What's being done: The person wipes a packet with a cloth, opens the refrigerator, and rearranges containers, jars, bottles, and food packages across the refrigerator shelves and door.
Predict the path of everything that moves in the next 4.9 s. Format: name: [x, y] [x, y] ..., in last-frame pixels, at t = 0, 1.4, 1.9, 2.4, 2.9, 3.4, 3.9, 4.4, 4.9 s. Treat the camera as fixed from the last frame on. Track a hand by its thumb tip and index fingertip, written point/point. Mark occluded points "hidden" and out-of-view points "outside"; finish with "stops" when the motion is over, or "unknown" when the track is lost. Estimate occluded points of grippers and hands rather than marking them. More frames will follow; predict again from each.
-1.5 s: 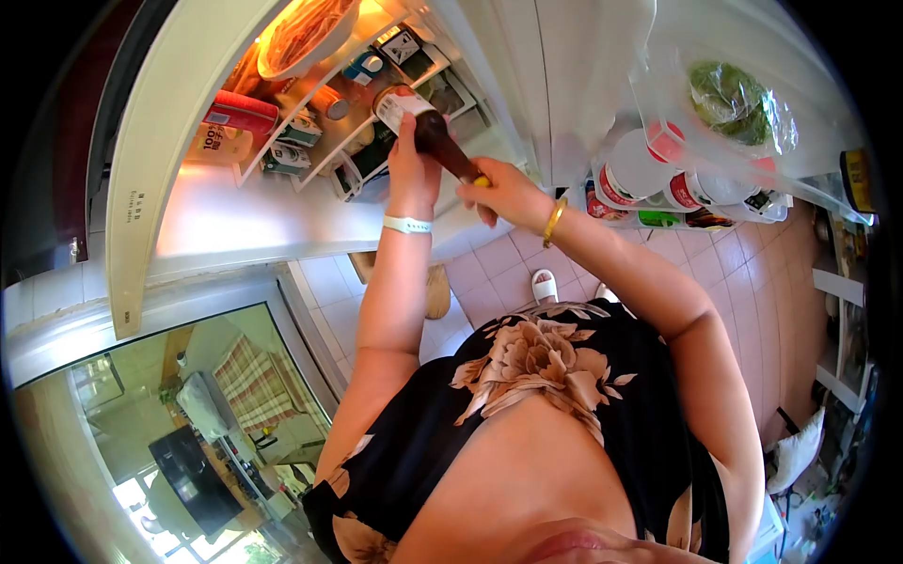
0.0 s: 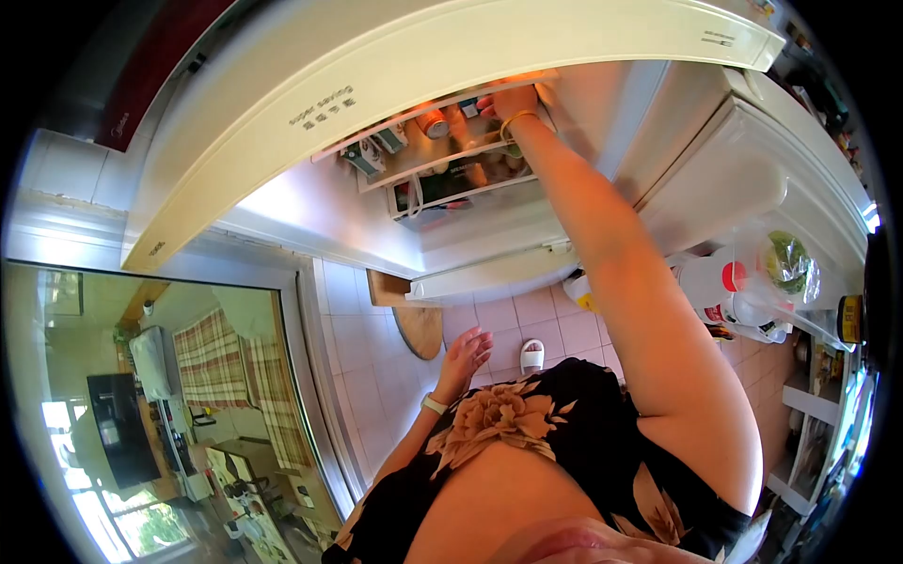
red food package: [357, 117] [357, 117] [357, 117] [357, 117] [370, 98] stops
orange drink can: [432, 123] [438, 119] [424, 126] [411, 134] [411, 134] [411, 134] [428, 123] [425, 135] [401, 93]
left hand: [473, 342]/[478, 329] [477, 336]/[474, 322] [486, 357]/[482, 344] [449, 325]/[444, 310] [349, 141]/[309, 118] [361, 149]/[331, 128] [414, 216]/[393, 185] [421, 234]/[406, 205] [415, 247]/[403, 219]
right hand: [485, 74]/[482, 87] [440, 129]/[447, 110] [407, 122]/[415, 109] [381, 124]/[385, 107] [362, 94]/[376, 71] [379, 102]/[386, 88] [418, 134]/[432, 119] [419, 183]/[417, 144] [387, 94]/[403, 76]

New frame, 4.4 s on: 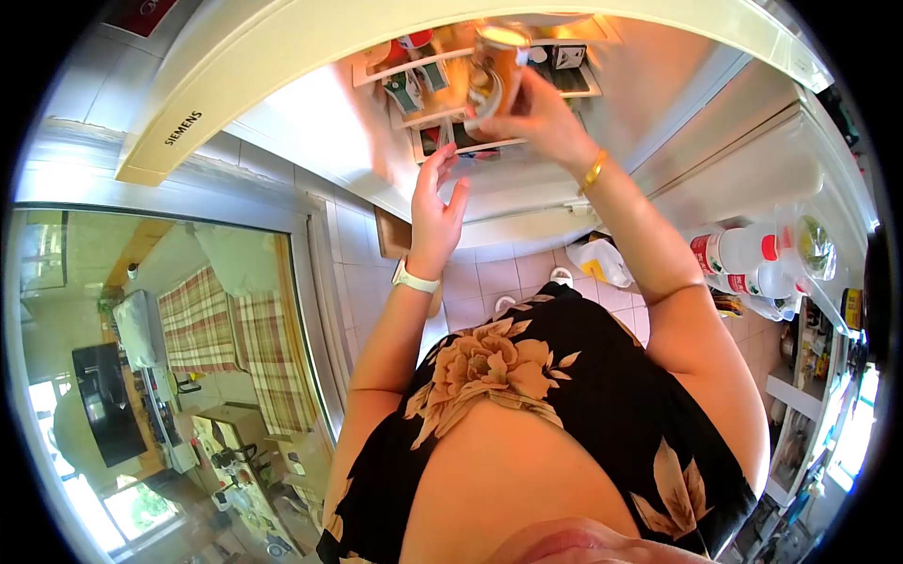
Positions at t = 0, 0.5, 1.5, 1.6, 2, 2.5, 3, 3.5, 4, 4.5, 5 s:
orange drink can: [495, 73] [452, 30] [448, 15] [447, 13] [446, 7] [446, 7] hidden hidden hidden hidden hidden
refrigerator door: [776, 219] [776, 219] [776, 219] [776, 219] [776, 219] [776, 219] [796, 238] [756, 226] [766, 253] [781, 253] [728, 177]
left hand: [468, 181]/[453, 149] [460, 195]/[447, 164] [526, 269]/[525, 244] [528, 286]/[535, 269] [546, 318]/[548, 312] [614, 341]/[610, 333] [630, 349]/[626, 339] [788, 383]/[792, 366] [780, 395]/[789, 382] [732, 408]/[739, 393] [641, 441]/[636, 428]
right hand: [484, 123]/[481, 82] [437, 29]/[454, 14] [527, 245]/[526, 219] [558, 279]/[558, 265] [625, 343]/[617, 334] [727, 331]/[726, 328] [797, 277]/[792, 267] [790, 298]/[790, 286] [782, 300]/[785, 295] [777, 287]/[779, 275] [737, 313]/[735, 312]

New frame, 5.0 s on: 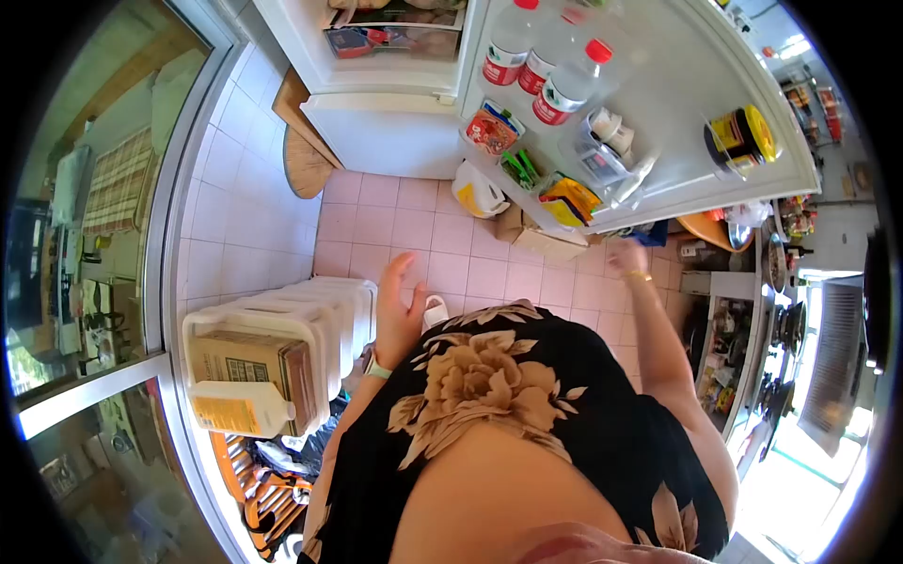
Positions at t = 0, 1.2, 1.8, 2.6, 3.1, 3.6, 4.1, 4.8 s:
left hand: [424, 286]/[416, 257] [327, 137]/[314, 123] [317, 164]/[305, 158] [327, 180]/[317, 174] [325, 179]/[316, 175] [325, 175]/[316, 168] [322, 152]/[315, 140] [352, 149]/[356, 132]
right hand: [615, 244]/[614, 245] outside outside outside outside outside outside unknown

